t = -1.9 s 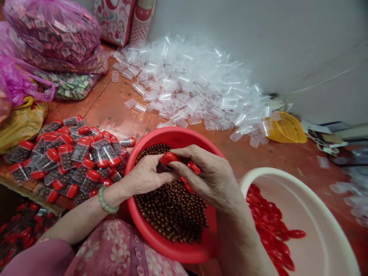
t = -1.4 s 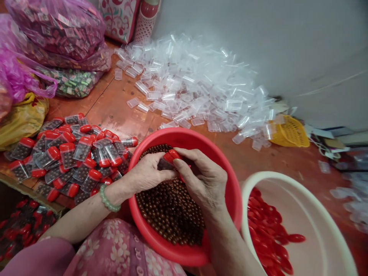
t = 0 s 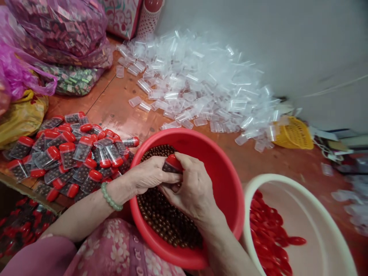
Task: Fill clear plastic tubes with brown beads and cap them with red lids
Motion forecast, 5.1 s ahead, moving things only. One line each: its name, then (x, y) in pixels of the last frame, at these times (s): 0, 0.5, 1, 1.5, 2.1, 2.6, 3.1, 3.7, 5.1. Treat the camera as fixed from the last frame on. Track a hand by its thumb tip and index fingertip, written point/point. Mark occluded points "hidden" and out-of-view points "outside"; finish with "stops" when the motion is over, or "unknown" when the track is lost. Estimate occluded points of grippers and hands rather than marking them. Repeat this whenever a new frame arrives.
clear plastic tube: (170, 170) (170, 177) (169, 178) (167, 179) (115, 204) hidden hidden hidden hidden
red lid: (174, 162) (177, 164) (171, 166) (171, 167) (111, 198) hidden hidden hidden hidden
clear plastic tube: (145, 107) (145, 107) (145, 107) (145, 107) (145, 107) (145, 107) (144, 101) (176, 139) (178, 185)
left hand: (199, 187)/(182, 178) (182, 149)/(181, 179) (166, 157)/(177, 165) (165, 154)/(174, 170) (104, 193)/(112, 203) (73, 159)/(62, 143) (77, 159)/(75, 145) (141, 172)/(149, 169) (175, 191)/(182, 168)
right hand: (159, 178)/(172, 154) (158, 180)/(173, 157) (157, 181)/(166, 159) (156, 184)/(166, 160) (139, 201)/(136, 180) (150, 179)/(145, 169) (143, 105)/(145, 102) (168, 140)/(166, 132) (184, 194)/(170, 179)

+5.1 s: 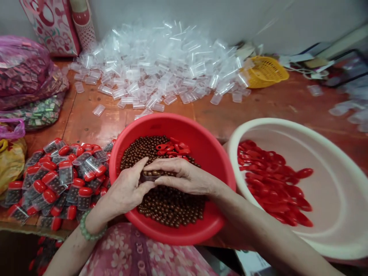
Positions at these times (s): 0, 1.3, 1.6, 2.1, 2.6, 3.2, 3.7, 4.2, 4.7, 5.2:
clear plastic tube: (152, 175) (143, 159) (142, 157) (139, 161) (141, 162) (141, 158) (134, 156) (135, 158) (133, 159) (131, 161)
red lid: hidden hidden (159, 144) (161, 140) (154, 143) (139, 150) (136, 149) (136, 147) (133, 149) (132, 148)
left hand: (152, 180)/(154, 157) (147, 164)/(151, 159) (149, 162)/(150, 151) (152, 173)/(152, 157) (150, 168)/(152, 155) (152, 164)/(156, 154) (147, 161)/(146, 156) (118, 135)/(148, 152) (121, 134)/(148, 156) (137, 146)/(142, 155)
right hand: (155, 181)/(141, 173) (165, 147)/(160, 149) (163, 146)/(159, 145) (162, 146)/(160, 138) (157, 148)/(154, 136) (148, 153)/(141, 147) (142, 159)/(138, 148) (133, 165)/(136, 144) (133, 165)/(133, 148) (148, 152)/(150, 138)

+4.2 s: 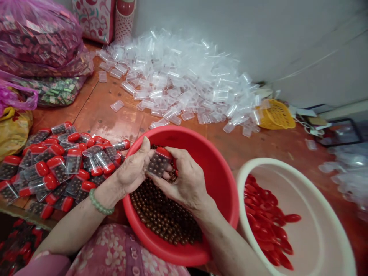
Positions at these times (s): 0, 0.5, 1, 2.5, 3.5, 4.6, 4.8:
clear plastic tube: (158, 164) (157, 165) (155, 167) (144, 167) hidden (86, 163) (86, 163)
red lid: (164, 153) (161, 155) (160, 154) (150, 153) hidden (98, 162) (98, 162)
clear plastic tube: (117, 106) (117, 106) (117, 106) (117, 106) (116, 105) (171, 145) (163, 147)
left hand: (147, 135)/(174, 162) (152, 136)/(172, 166) (168, 153)/(165, 164) (148, 145)/(159, 155) (138, 101)/(134, 96) (171, 151)/(183, 132) (159, 154)/(167, 139)
right hand: (150, 170)/(160, 150) (150, 171)/(159, 153) (174, 162)/(178, 147) (158, 170)/(159, 141) (183, 159)/(175, 159) (175, 150)/(175, 140) (168, 150)/(166, 145)

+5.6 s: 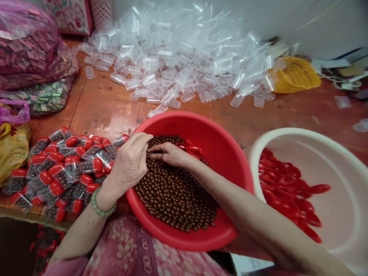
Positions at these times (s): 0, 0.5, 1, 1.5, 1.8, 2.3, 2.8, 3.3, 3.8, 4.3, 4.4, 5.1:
clear plastic tube: (151, 152) (159, 167) (163, 168) (162, 159) (164, 158) (157, 155) (161, 159) (158, 160) stops
red lid: hidden hidden hidden hidden hidden (183, 143) (178, 144) (167, 154) (181, 151) (180, 155) (174, 149) (169, 153)
left hand: (145, 145)/(155, 138) (151, 174)/(164, 157) (168, 171)/(178, 169) (171, 167)/(172, 158) (173, 163)/(174, 157) (172, 167)/(169, 157) (174, 165)/(173, 158) (174, 169)/(169, 165) (172, 165)/(171, 162) stops
right hand: (150, 157)/(145, 156) (153, 167)/(155, 168) (155, 171)/(149, 172) (188, 152)/(189, 153) (180, 152)/(180, 154) (180, 148)/(178, 146) (180, 146)/(166, 140) (171, 158)/(168, 150) (183, 156)/(177, 151) (184, 159)/(179, 155) (178, 154)/(174, 151) (175, 156)/(171, 153)

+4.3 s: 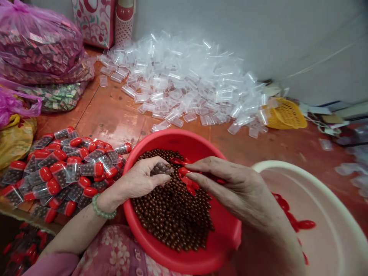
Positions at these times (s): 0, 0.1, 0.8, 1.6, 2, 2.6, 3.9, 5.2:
clear plastic tube: (162, 169) (161, 171) (161, 170) (161, 169) (159, 165) (155, 171) (157, 163) (155, 167)
red lid: (183, 171) (179, 164) (173, 167) (182, 176) (183, 149) (187, 145) (170, 168) (161, 158)
left hand: (172, 180)/(173, 176) (173, 180)/(172, 176) (172, 180)/(172, 175) (171, 179)/(173, 173) (172, 180)/(172, 168) (160, 154)/(173, 163) (170, 178)/(177, 165) (170, 173)/(169, 179)
right hand: (187, 175)/(183, 171) (182, 170)/(179, 166) (179, 171)/(176, 167) (187, 179)/(181, 178) (181, 153)/(174, 141) (180, 156)/(181, 130) (172, 173)/(164, 161) (147, 190)/(161, 151)

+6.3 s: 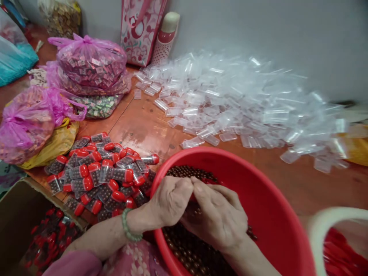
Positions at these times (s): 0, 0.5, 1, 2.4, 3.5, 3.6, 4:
clear plastic tube: hidden hidden hidden (293, 161) (224, 198) (230, 194) (221, 201)
clear plastic tube: hidden hidden hidden (210, 162) (203, 173) stops
left hand: (194, 180)/(182, 195) (139, 156)/(139, 150) (182, 123)/(181, 114) (216, 164)/(203, 166) (182, 184)/(178, 188) (185, 182)/(179, 187) (182, 204)/(182, 206)
right hand: (175, 200)/(185, 186) (202, 175)/(199, 167) (211, 166)/(208, 162) (282, 160)/(277, 156) (227, 209)/(216, 204) (229, 210)/(220, 206) (226, 218)/(213, 217)

